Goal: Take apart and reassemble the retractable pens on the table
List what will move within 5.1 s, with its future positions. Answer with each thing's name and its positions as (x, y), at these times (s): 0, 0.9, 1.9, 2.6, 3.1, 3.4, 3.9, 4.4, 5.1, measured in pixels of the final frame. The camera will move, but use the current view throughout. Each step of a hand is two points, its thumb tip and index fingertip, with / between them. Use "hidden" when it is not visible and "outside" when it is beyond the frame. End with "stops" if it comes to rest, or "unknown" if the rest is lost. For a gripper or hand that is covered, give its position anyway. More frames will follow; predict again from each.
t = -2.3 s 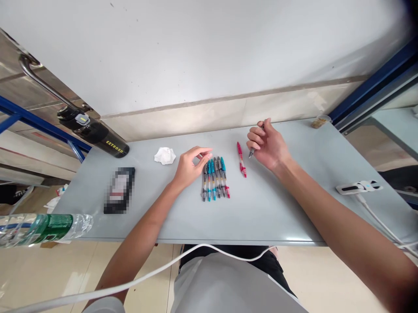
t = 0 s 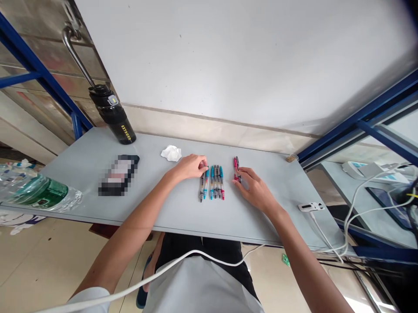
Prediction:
black retractable pen: (238, 171) (240, 162) stops
black retractable pen: (202, 184) (199, 185) (221, 154) (220, 157) (222, 161) (222, 161) (216, 167) (212, 170) (212, 165)
left hand: (206, 169)/(205, 169) (209, 179)/(206, 173) (155, 179)/(155, 170) (160, 163)/(158, 159) (192, 159)/(193, 156) (208, 158)/(209, 155) (213, 167)/(213, 166) (213, 168)/(204, 173) (212, 161)/(204, 168)
right hand: (235, 180)/(234, 173) (214, 168)/(213, 167) (230, 162)/(226, 161) (226, 162)/(223, 160) (224, 163)/(221, 163) (225, 162)/(221, 166) (219, 168)/(219, 173) (215, 174)/(217, 172) (221, 168)/(217, 170)

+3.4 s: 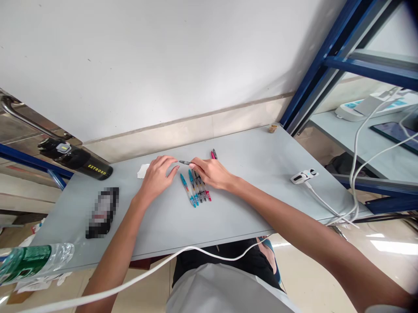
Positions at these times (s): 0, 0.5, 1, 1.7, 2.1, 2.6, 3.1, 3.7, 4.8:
black retractable pen: (192, 164) (190, 172) (187, 176) (185, 172) (185, 171) (184, 170) (185, 170) (179, 164) (185, 169)
left hand: (178, 167)/(180, 162) (184, 174)/(186, 172) (182, 176)/(177, 184) (179, 169)/(177, 178) (178, 169)/(177, 176) (174, 165)/(171, 180) (178, 168)/(176, 179) (157, 156)/(154, 179) (175, 164)/(174, 180)
right hand: (191, 166)/(193, 169) (189, 174)/(195, 176) (186, 182)/(194, 176) (191, 173)/(192, 174) (191, 173)/(191, 173) (193, 171)/(194, 171) (191, 171)/(191, 171) (196, 165)/(195, 166) (192, 171)/(193, 170)

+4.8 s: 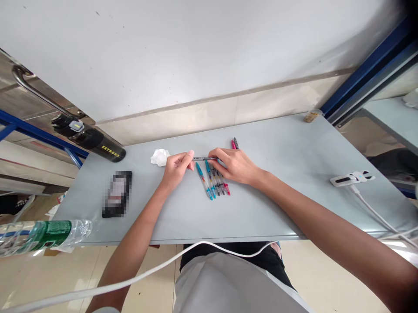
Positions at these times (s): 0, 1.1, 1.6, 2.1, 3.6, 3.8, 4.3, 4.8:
black retractable pen: (203, 158) (204, 158) (205, 158) (205, 157) (206, 157) (205, 158) (206, 159) (224, 139)
left hand: (193, 151)/(191, 169) (200, 161)/(200, 156) (201, 159)/(201, 154) (202, 160)/(200, 153) (202, 159)/(201, 154) (201, 159)/(201, 158) (201, 163)/(204, 158) (204, 164)/(203, 160)
right hand: (211, 161)/(211, 159) (211, 161)/(210, 161) (211, 161)/(211, 160) (211, 161)/(211, 160) (211, 161)/(210, 159) (211, 162)/(210, 161) (209, 160)/(215, 169) (229, 125)/(231, 135)

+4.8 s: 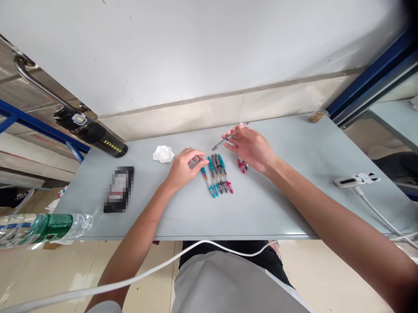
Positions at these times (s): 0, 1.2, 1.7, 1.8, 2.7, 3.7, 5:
black retractable pen: (229, 136) (254, 133) (231, 118) (232, 122) (246, 152) (249, 138) (249, 138)
blue retractable pen with red refill: (207, 180) (195, 180) (197, 174) (202, 171) (201, 163) (208, 155) (208, 155)
left hand: (208, 162)/(206, 157) (197, 166)/(202, 162) (194, 156)/(199, 156) (193, 153)/(197, 154) (189, 147)/(186, 147) (196, 156)/(196, 161) (198, 146)/(185, 164)
right hand: (236, 121)/(237, 133) (278, 98)/(265, 127) (240, 123)/(236, 117) (238, 127)/(235, 114) (243, 147)/(240, 138) (219, 156)/(218, 157) (222, 155)/(212, 154)

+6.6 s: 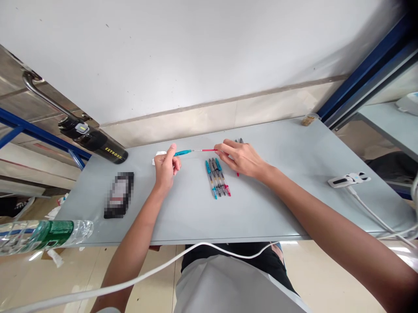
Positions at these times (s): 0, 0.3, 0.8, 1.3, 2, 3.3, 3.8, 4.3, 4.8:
blue retractable pen with red refill: (191, 151) (192, 153) (208, 159) (209, 160) (208, 161) stops
left hand: (176, 145)/(176, 171) (178, 146)/(177, 171) (199, 157)/(197, 170) (203, 162)/(200, 167) (205, 166)/(206, 159) (204, 165)/(205, 162) stops
right hand: (220, 153)/(216, 153) (219, 154)/(215, 154) (212, 163)/(212, 158) (214, 161)/(214, 160) (213, 162)/(213, 160) (213, 164)/(213, 164) stops

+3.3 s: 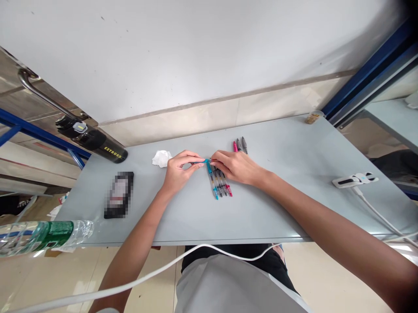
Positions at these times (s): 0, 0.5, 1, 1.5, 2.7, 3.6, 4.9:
right hand: (213, 163)/(213, 163) (212, 163)/(213, 161) (213, 163)/(213, 164) (212, 163)/(213, 162) (210, 164)/(213, 165) (211, 162)/(213, 161) (209, 163)/(214, 174)

